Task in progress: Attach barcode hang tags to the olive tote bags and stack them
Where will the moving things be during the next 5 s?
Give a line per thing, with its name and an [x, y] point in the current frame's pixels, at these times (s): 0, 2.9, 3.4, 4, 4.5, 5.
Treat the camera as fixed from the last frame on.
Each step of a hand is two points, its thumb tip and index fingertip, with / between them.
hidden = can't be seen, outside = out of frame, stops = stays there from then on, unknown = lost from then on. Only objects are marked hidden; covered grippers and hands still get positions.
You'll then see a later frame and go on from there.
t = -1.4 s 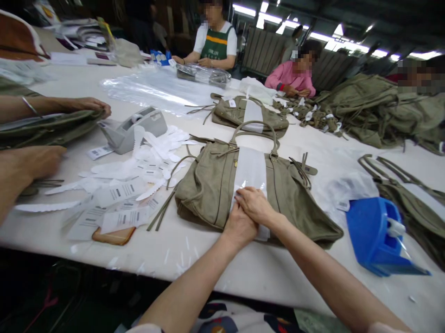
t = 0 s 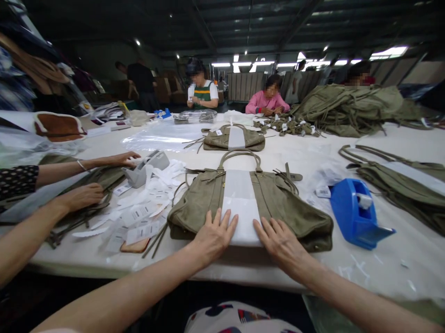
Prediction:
olive tote bag with white paper band: [243, 205] [196, 190] [221, 164] [231, 164] [233, 177] [234, 174]
white serrated paper strip: hidden hidden [238, 159] [239, 154] [244, 164] [242, 150]
right hand: [269, 240]/[254, 224] [149, 169]/[147, 168] [226, 148]/[230, 149] [239, 144]/[239, 146] [244, 149]/[242, 150] [244, 149]/[243, 148]

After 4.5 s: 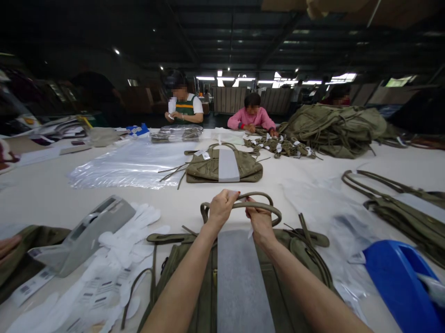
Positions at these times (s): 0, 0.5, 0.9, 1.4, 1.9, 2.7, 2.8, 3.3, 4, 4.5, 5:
olive tote bag with white paper band: [240, 287] [240, 274] [241, 280] [245, 288] [242, 279] [238, 276] [237, 272] [234, 260] [226, 254] [229, 257] [232, 250]
white serrated paper strip: [249, 227] [242, 200] [239, 193] [243, 205] [241, 185] [240, 197] [240, 199] [240, 203] [235, 192] stops
left hand: [236, 191]/[233, 194] [237, 188]/[232, 189] [237, 190]/[240, 192] [238, 186]/[239, 187] [237, 181]/[237, 180] [237, 191]/[238, 191] [237, 190]/[237, 191] [237, 193]/[237, 195] [236, 183]/[237, 186] stops
right hand: [247, 202]/[243, 200] [245, 200]/[243, 195] [240, 208]/[239, 200] [248, 214]/[241, 204] [242, 182]/[244, 190] [239, 191]/[241, 198] [240, 190]/[241, 197] [237, 190]/[239, 192] [234, 174]/[236, 178] [233, 178]/[235, 182] [237, 176]/[237, 180]

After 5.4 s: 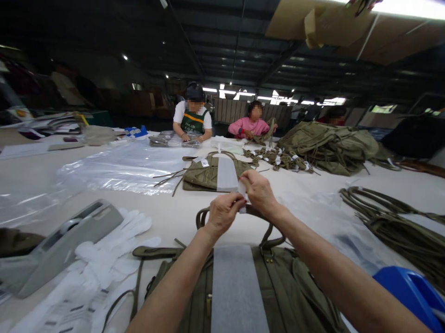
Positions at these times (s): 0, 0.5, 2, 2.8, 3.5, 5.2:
olive tote bag with white paper band: [238, 292] [236, 302] outside outside outside [233, 285]
white serrated paper strip: [243, 194] [243, 186] [234, 198] [234, 198] [233, 207] [229, 178]
left hand: [242, 201]/[243, 203] [246, 209]/[250, 200] [195, 292]/[195, 283] unknown
right hand: [243, 177]/[242, 181] [237, 186]/[240, 189] [258, 252]/[255, 244] [243, 253]/[240, 238] [242, 258]/[240, 250] [336, 240]/[317, 238]

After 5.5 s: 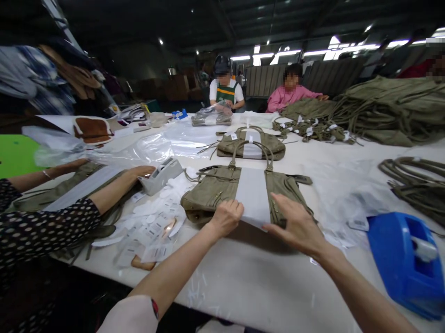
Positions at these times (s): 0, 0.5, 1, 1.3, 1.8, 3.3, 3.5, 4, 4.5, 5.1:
olive tote bag with white paper band: [250, 196] [259, 214] [260, 218] [259, 226] [260, 234] [259, 217] stops
left hand: [237, 210]/[240, 209] [250, 254]/[250, 234] [237, 178]/[242, 177] [244, 171]/[242, 174] [244, 175]/[243, 172] [248, 241]/[246, 225] [260, 252]/[252, 229] [231, 193]/[229, 191] [238, 222]/[239, 221] [210, 304]/[209, 271]
right hand: [280, 215]/[277, 194] [281, 259]/[267, 239] [272, 184]/[268, 182] [268, 173]/[267, 175] [267, 172]/[267, 175] [289, 256]/[280, 235] [253, 217]/[255, 200] [248, 222]/[253, 208] stops

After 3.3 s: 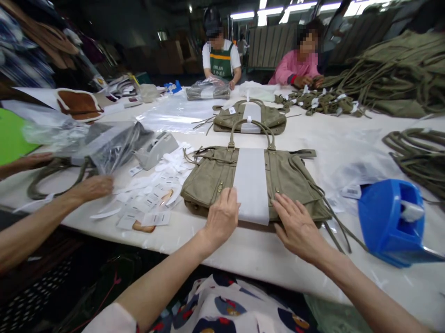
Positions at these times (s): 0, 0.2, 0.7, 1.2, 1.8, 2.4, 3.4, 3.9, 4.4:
white barcode hang tag: [156, 218] [156, 218] [156, 218] [156, 218] [156, 218] [158, 213] [161, 206] [158, 202] [154, 183]
left hand: [239, 204]/[238, 191] [251, 215]/[245, 196] [225, 163]/[224, 162] [232, 190]/[233, 190] [203, 255]/[203, 231] [169, 207]/[168, 206] [174, 207]/[174, 207] [163, 183]/[159, 186] [156, 162]/[152, 166]
right hand: [278, 216]/[270, 199] [245, 183]/[248, 168] [242, 191]/[247, 179] [243, 191]/[247, 179] [243, 191]/[249, 180] [244, 191]/[249, 180] [244, 191]/[249, 180] [246, 193]/[247, 182] [250, 194]/[247, 189]

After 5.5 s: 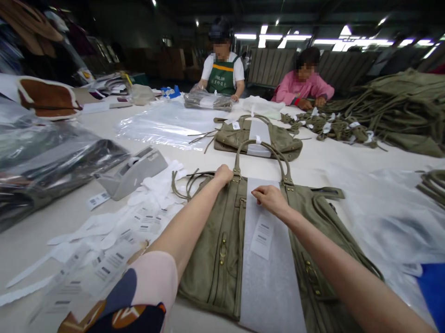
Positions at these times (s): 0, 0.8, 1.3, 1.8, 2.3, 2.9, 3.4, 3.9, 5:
white barcode hang tag: [262, 237] [257, 214] [246, 204] [234, 197] stops
left hand: [234, 177]/[234, 175] [231, 178]/[234, 175] [225, 179]/[226, 177] [233, 179]/[235, 179] [233, 177]/[234, 178] [234, 180]/[236, 181] [233, 181]/[236, 182] stops
right hand: [254, 192]/[251, 197] [239, 181]/[239, 186] [241, 181]/[242, 189] [242, 185]/[238, 183] [237, 181]/[236, 183] [238, 176]/[238, 179] [239, 176]/[240, 175] [237, 178]/[239, 179] [236, 180]/[237, 183]

